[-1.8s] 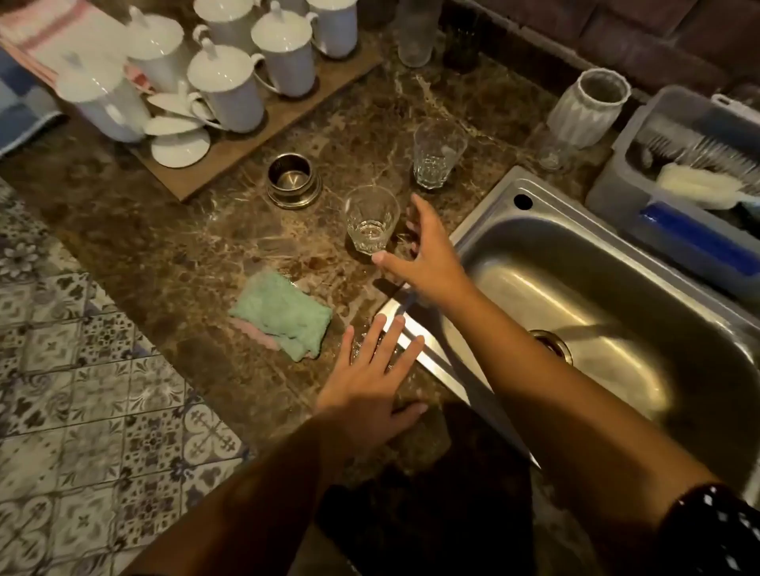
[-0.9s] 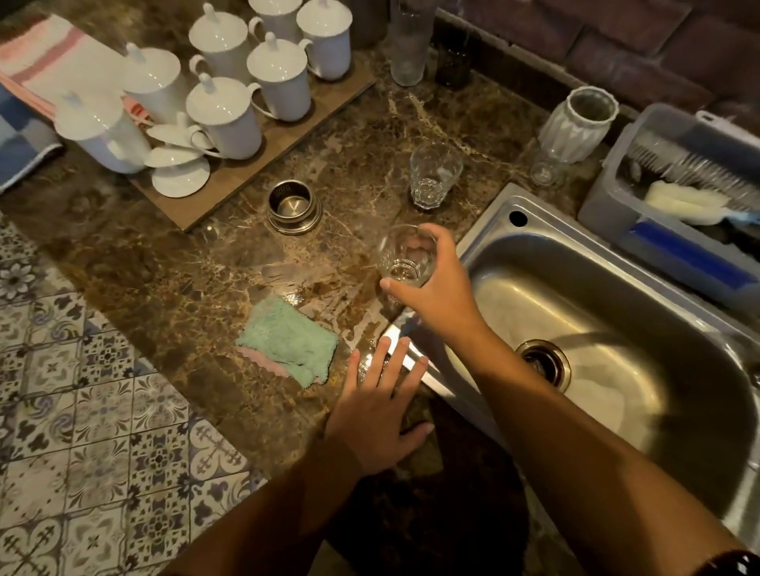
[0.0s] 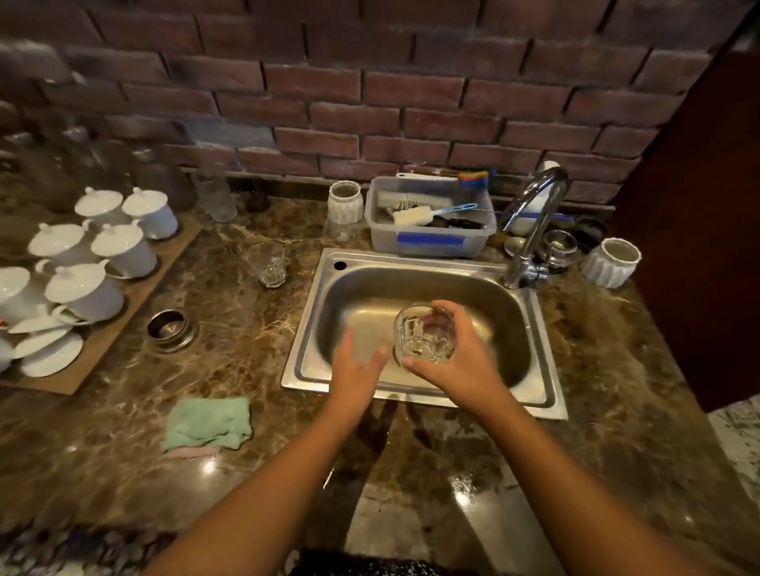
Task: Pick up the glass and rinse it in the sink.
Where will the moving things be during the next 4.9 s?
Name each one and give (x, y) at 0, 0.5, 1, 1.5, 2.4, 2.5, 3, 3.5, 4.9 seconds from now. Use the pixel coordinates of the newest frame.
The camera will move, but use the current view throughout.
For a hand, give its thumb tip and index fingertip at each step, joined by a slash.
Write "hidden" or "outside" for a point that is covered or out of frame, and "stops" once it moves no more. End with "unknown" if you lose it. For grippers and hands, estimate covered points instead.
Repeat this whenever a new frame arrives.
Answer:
clear faceted drinking glass: (424, 335) (464, 321) (484, 298) (476, 277) (482, 269) (481, 270) (475, 276) (470, 275) (472, 283)
chrome faucet handle: (540, 271) (540, 271) (540, 271) (547, 267) (533, 267) (533, 266) (533, 266) (549, 254) (549, 254)
left hand: (388, 343)/(351, 322) (435, 292)/(466, 313) (468, 276)/(483, 293) (463, 257)/(474, 272) (472, 248)/(478, 267) (470, 249)/(477, 268) (462, 257)/(471, 274) (458, 257)/(466, 270) (460, 260)/(485, 278)
right hand: (398, 363)/(428, 304) (445, 348)/(468, 287) (488, 312)/(498, 259) (556, 246)/(564, 246) (553, 243)/(534, 258) (555, 243)/(536, 259) (557, 245)/(536, 261) (548, 248)/(566, 242) (464, 294)/(461, 293)

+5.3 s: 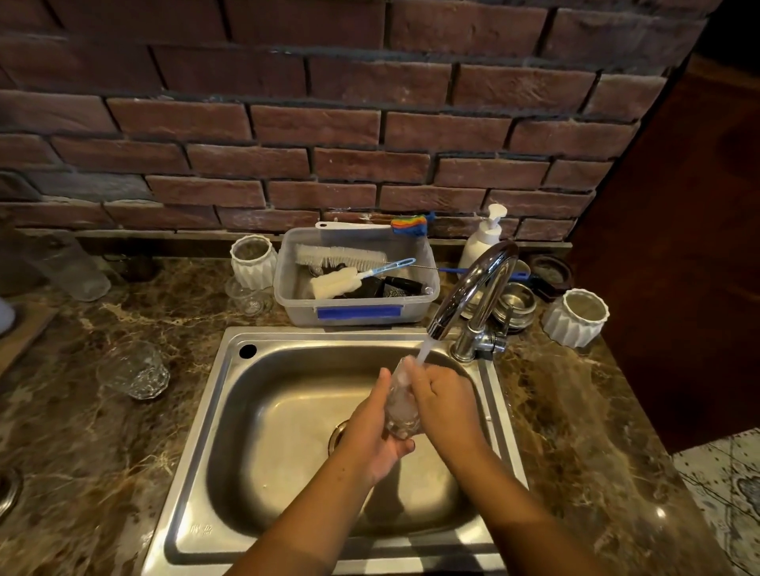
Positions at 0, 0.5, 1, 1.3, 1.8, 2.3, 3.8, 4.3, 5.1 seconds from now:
clear faceted drinking glass: (404, 400) (396, 397) (390, 404) (402, 405) (387, 400) (401, 382) (404, 384) (403, 392) (398, 388)
left hand: (390, 371)/(419, 383) (385, 384)/(404, 391) (370, 383)/(395, 393) (386, 382)/(407, 388) (368, 379)/(389, 382) (375, 365)/(390, 367) (382, 367)/(396, 384) (382, 368)/(396, 372) (388, 372)/(404, 385)
right hand: (408, 358)/(404, 395) (381, 384)/(397, 377) (388, 398)/(384, 387) (396, 358)/(398, 390) (383, 410)/(372, 405) (383, 400)/(378, 395) (387, 403)/(373, 415) (390, 391)/(375, 399) (383, 415)/(372, 420)

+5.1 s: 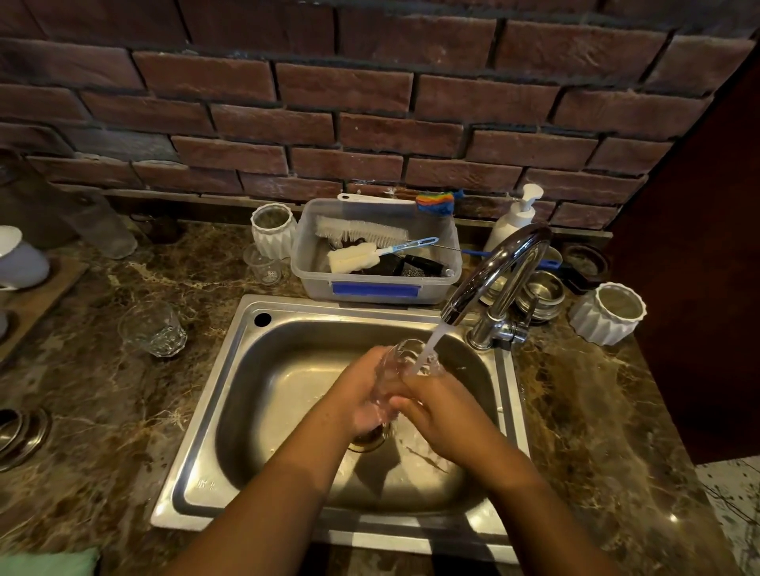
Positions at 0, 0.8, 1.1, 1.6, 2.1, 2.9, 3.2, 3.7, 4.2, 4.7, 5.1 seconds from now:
clear faceted drinking glass: (406, 371) (414, 362) (411, 362) (412, 377) (420, 375) (417, 365) (412, 365) (406, 368) (418, 390) (387, 346) (405, 373)
left hand: (398, 354)/(413, 368) (391, 346)/(407, 355) (390, 345)/(406, 356) (387, 351)/(403, 355) (395, 344)/(411, 352) (401, 347)/(413, 356) (398, 353)/(416, 360) (404, 354)/(418, 365) (419, 346)/(441, 362) (383, 336)/(416, 347) (385, 338)/(425, 356)
right hand: (388, 397)/(377, 400) (394, 376)/(388, 391) (399, 372)/(384, 385) (410, 359)/(391, 364) (413, 358)/(396, 361) (409, 358)/(394, 377) (389, 365)/(387, 383) (387, 383)/(387, 403) (414, 337)/(422, 375) (378, 345)/(398, 312) (401, 323)/(403, 339)

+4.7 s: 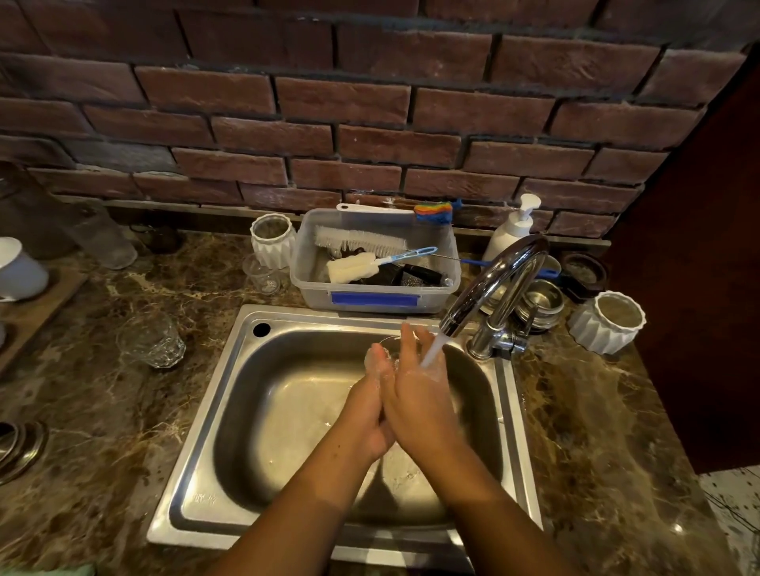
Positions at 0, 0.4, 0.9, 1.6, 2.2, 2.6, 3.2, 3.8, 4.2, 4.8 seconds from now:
clear faceted drinking glass: (386, 356) (405, 383) (415, 386) (401, 372) (403, 374) (394, 368) (415, 381) (406, 376) (418, 385) (401, 376)
left hand: (383, 347)/(415, 358) (385, 349)/(425, 367) (414, 352)/(434, 370) (389, 341)/(424, 350) (409, 337)/(430, 352) (390, 343)/(420, 348) (421, 345)/(432, 366) (388, 338)/(428, 353) (413, 343)/(435, 365) (390, 342)/(428, 345)
right hand: (377, 356)/(397, 322) (401, 333)/(402, 349) (420, 337)/(417, 336) (400, 325)/(404, 335) (414, 324)/(409, 320) (381, 337)/(384, 321) (425, 324)/(418, 321) (404, 313)/(402, 332) (419, 316)/(417, 326) (392, 339)/(397, 339)

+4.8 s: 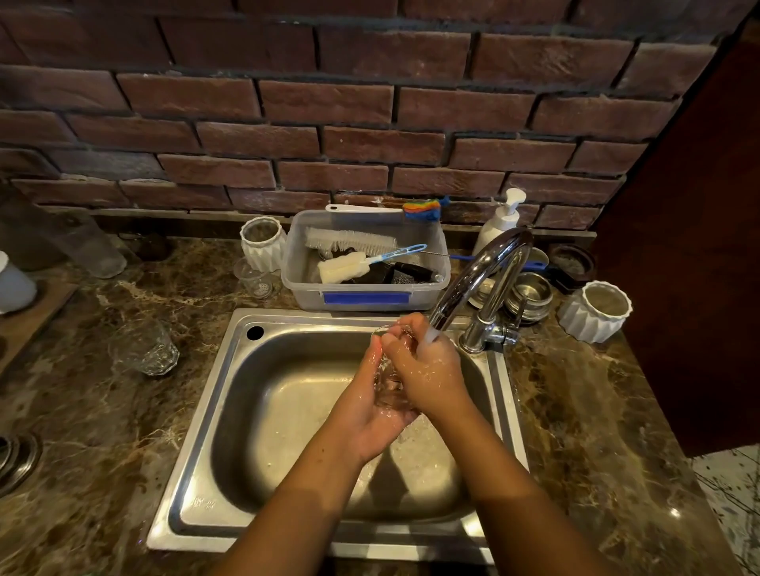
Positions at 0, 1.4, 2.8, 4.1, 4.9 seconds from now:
clear faceted drinking glass: (394, 372) (402, 373) (402, 381) (409, 375) (415, 363)
left hand: (382, 338)/(419, 340) (388, 347)/(426, 370) (392, 353)/(431, 373) (416, 367)/(415, 352) (387, 342)/(404, 336)
right hand: (383, 335)/(388, 335) (402, 303)/(405, 313) (434, 327)/(423, 331) (435, 323)/(413, 333) (392, 399)/(413, 335)

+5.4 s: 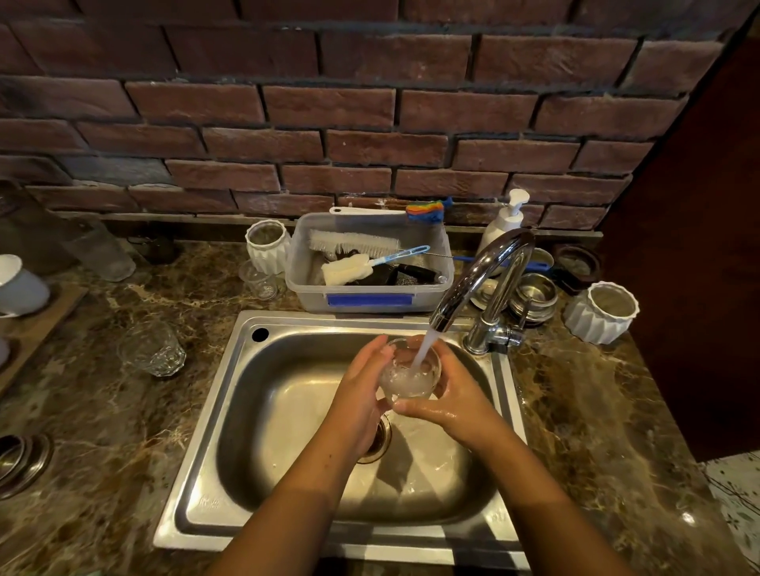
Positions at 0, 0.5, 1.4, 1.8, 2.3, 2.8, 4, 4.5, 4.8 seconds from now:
clear faceted drinking glass: (410, 369) (413, 368) (413, 368) (407, 394) (406, 451) (409, 477) (482, 476) (559, 412) (558, 390)
left hand: (392, 344)/(392, 334) (401, 345)/(395, 334) (392, 348)/(390, 334) (392, 356)/(394, 341) (379, 401)/(418, 420) (382, 421)/(409, 448) (439, 535)/(423, 485) (425, 563)/(406, 518) (422, 564)/(400, 526)
right hand: (389, 407)/(408, 339) (397, 402)/(414, 336) (396, 402)/(411, 342) (394, 410)/(404, 363) (404, 422)/(393, 423) (402, 446)/(390, 460) (482, 497)/(477, 437) (550, 437)/(560, 374) (553, 410)/(561, 358)

